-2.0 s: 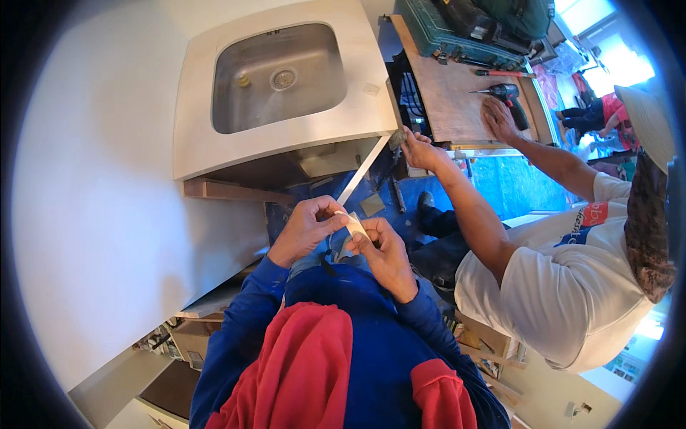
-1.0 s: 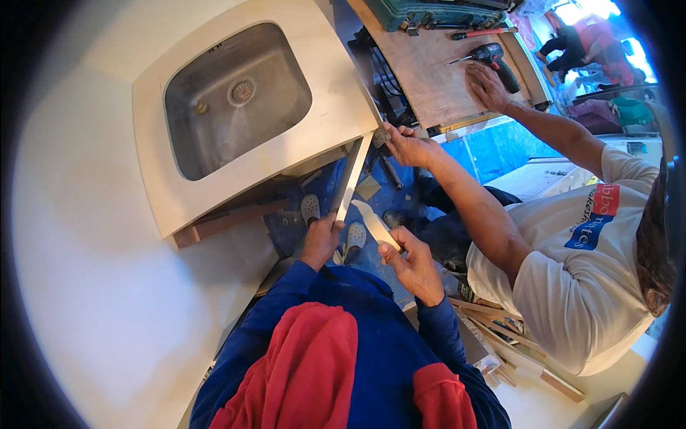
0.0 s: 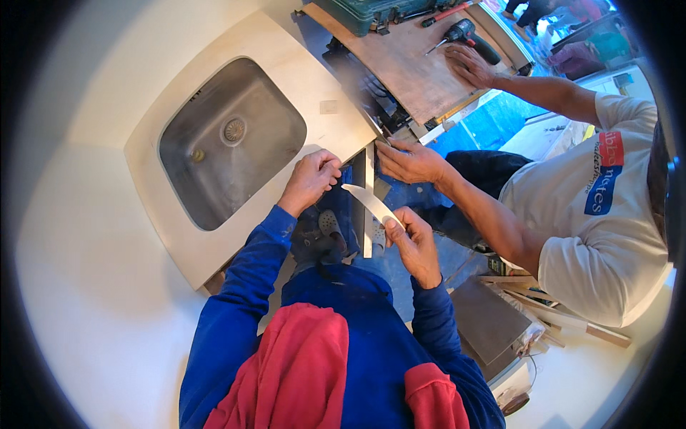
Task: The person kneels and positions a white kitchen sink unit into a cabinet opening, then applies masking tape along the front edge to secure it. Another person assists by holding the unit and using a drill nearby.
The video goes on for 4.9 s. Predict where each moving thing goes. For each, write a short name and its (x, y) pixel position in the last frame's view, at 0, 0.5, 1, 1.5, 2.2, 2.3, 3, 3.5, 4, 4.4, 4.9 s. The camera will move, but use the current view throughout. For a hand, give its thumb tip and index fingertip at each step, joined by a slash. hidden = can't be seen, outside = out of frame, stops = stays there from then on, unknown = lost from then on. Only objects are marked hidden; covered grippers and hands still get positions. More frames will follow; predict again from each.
masking tape roll: (394, 225) (419, 246) (407, 250) (397, 252) (363, 202) (363, 200) (361, 197) (364, 199) (362, 196) (352, 180) (348, 174)
white-edged cabinet door: (367, 202) (368, 205) (382, 192) (400, 221) stops
left hand: (337, 163)/(340, 170) (376, 253)/(370, 245) (412, 243)/(411, 237) (342, 210)/(353, 214) (328, 156)/(325, 152) (327, 153)/(321, 147) (329, 177)/(339, 160) (320, 182)/(328, 156) (328, 176)/(326, 153) (337, 181)/(338, 185) (332, 174)/(332, 179)
right hand: (388, 222)/(384, 230) (414, 243)/(409, 249) (403, 247)/(400, 252) (393, 254)/(391, 262) (359, 198)/(361, 206) (361, 198)/(360, 203) (362, 195)/(362, 201) (363, 197)/(366, 208) (363, 194)/(362, 201) (354, 181)/(356, 184) (348, 174)/(347, 181)

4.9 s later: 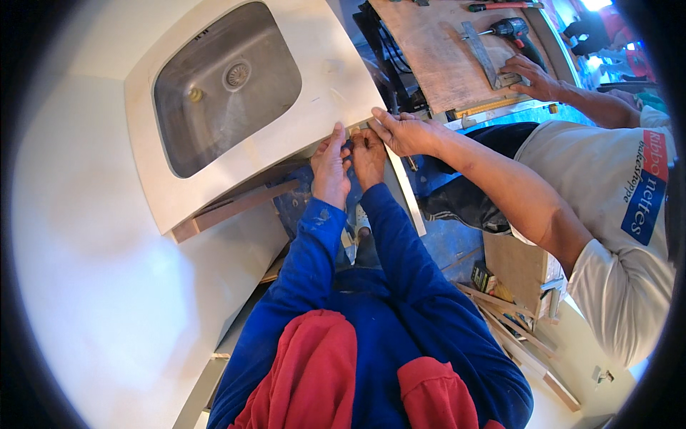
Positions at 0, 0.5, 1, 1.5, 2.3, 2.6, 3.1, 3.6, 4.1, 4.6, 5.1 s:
masking tape roll: (356, 133) (355, 136) (358, 138) (353, 136) hidden hidden hidden hidden hidden hidden (351, 215)
left hand: (339, 124)/(338, 133) (346, 136)/(342, 135) (350, 133)/(348, 129) (347, 136)/(344, 133) (344, 124)/(344, 133) (344, 124)/(343, 131) (345, 123)/(345, 129) (348, 121)/(345, 127) (348, 118)/(345, 121) (371, 157)/(355, 142) (367, 136)/(354, 98)
right hand: (357, 132)/(353, 141) (355, 130)/(350, 128) (355, 135)/(353, 133) (360, 132)/(359, 125) (352, 133)/(354, 125) (349, 128)/(348, 123) (344, 146)/(339, 141) (346, 202)/(343, 200) (356, 210)/(352, 207) stops

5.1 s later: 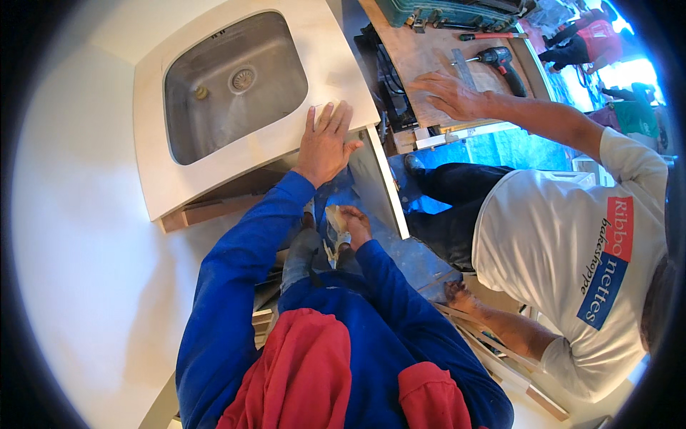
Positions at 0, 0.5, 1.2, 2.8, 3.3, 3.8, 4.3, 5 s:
masking tape roll: (337, 220) (336, 227) (341, 250) (304, 267) (307, 256) (310, 256) (266, 236) (243, 258)
left hand: (358, 142)/(350, 108) (337, 137)/(327, 115) (327, 235)/(324, 233) (303, 270)/(308, 270) (308, 262)/(312, 259) (312, 266)/(315, 258) (267, 246)/(275, 245) (242, 260)/(252, 260)
right hand: (342, 212)/(337, 210) (338, 224)/(336, 220) (339, 241)/(332, 230) (317, 231)/(316, 224) (306, 239)/(309, 232) (312, 241)/(313, 238) (266, 219)/(264, 214) (194, 182)/(186, 171)

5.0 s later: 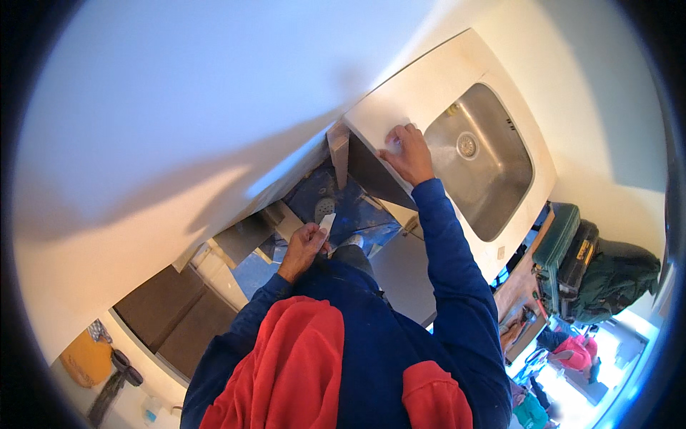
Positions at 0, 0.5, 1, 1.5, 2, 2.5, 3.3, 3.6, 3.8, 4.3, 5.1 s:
masking tape roll: (325, 228) (323, 220) (331, 232) (359, 230) (385, 255) (388, 267) (434, 253) (433, 246) (432, 244) (433, 246) (447, 258)
left hand: (324, 231)/(326, 237) (323, 224)/(324, 231) (327, 223)/(328, 232) (353, 228)/(351, 229) (348, 133)/(347, 138) (344, 134)/(345, 135) (341, 99)/(341, 100) (344, 96)/(343, 96) (345, 100)/(343, 99) (346, 100)/(345, 101) (379, 135)/(373, 137)
right hand: (383, 153)/(393, 141) (350, 121)/(364, 115) (370, 123)/(377, 123) (357, 243)/(364, 233) (381, 257)/(387, 250) (400, 264)/(398, 267) (464, 251)/(450, 246) (460, 245)/(444, 243) (459, 243)/(444, 239) (462, 245)/(448, 240) (470, 254)/(463, 250)

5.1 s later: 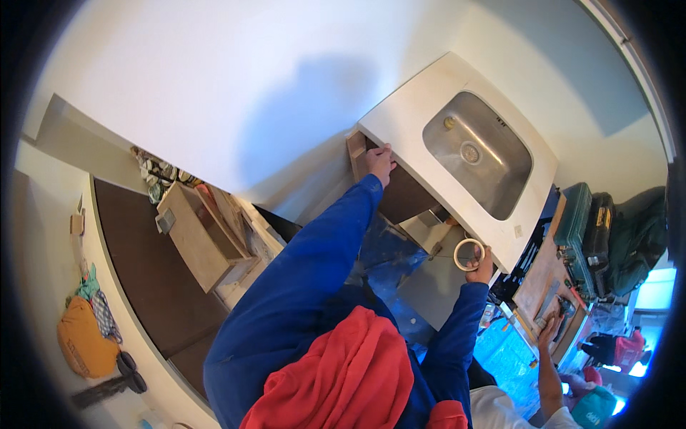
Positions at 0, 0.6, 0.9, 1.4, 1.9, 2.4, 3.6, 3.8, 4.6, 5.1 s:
masking tape roll: (468, 255) (457, 269) (448, 276) (429, 287) (412, 289) (398, 292) (396, 193) (399, 192) (391, 206) (392, 202)
left hand: (388, 145)/(384, 150) (403, 150)/(396, 155) (415, 157)/(405, 161) (412, 158)/(407, 163) (422, 208)/(421, 210) (410, 276)/(403, 283) (405, 167)/(392, 181) (409, 164)/(399, 181) (400, 169)/(396, 189) (400, 166)/(397, 187)
right hand: (490, 246)/(483, 245) (477, 257)/(468, 259) (469, 261)/(457, 263) (450, 271)/(440, 272) (429, 274)/(423, 279) (462, 279)/(461, 276) (516, 256)/(517, 250) (515, 260)/(512, 256) (522, 251)/(523, 247) (521, 253)/(523, 246)

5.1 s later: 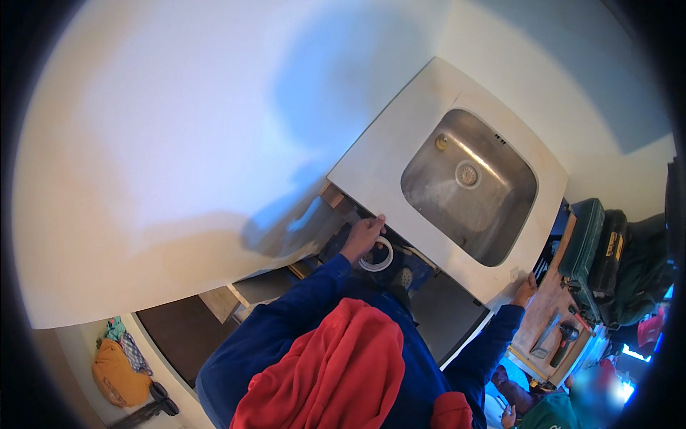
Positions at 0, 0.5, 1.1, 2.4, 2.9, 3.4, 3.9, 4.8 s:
masking tape roll: (375, 253) (376, 253) (378, 256) (384, 279) (385, 281) (398, 271) (399, 259) hidden
left hand: (382, 214)/(381, 234) (382, 215)/(383, 234) (389, 218)/(388, 238) (400, 252)/(391, 264) (405, 254)/(393, 266) (425, 255)/(420, 242) (413, 265)/(436, 221) (421, 258)/(438, 223)
right hand: (524, 278)/(527, 268) (525, 279)/(527, 269) (525, 272)/(528, 265) (522, 262)/(526, 256) (500, 311)/(495, 304) (510, 283)/(510, 286) (499, 239)/(527, 264) (499, 245)/(529, 262)

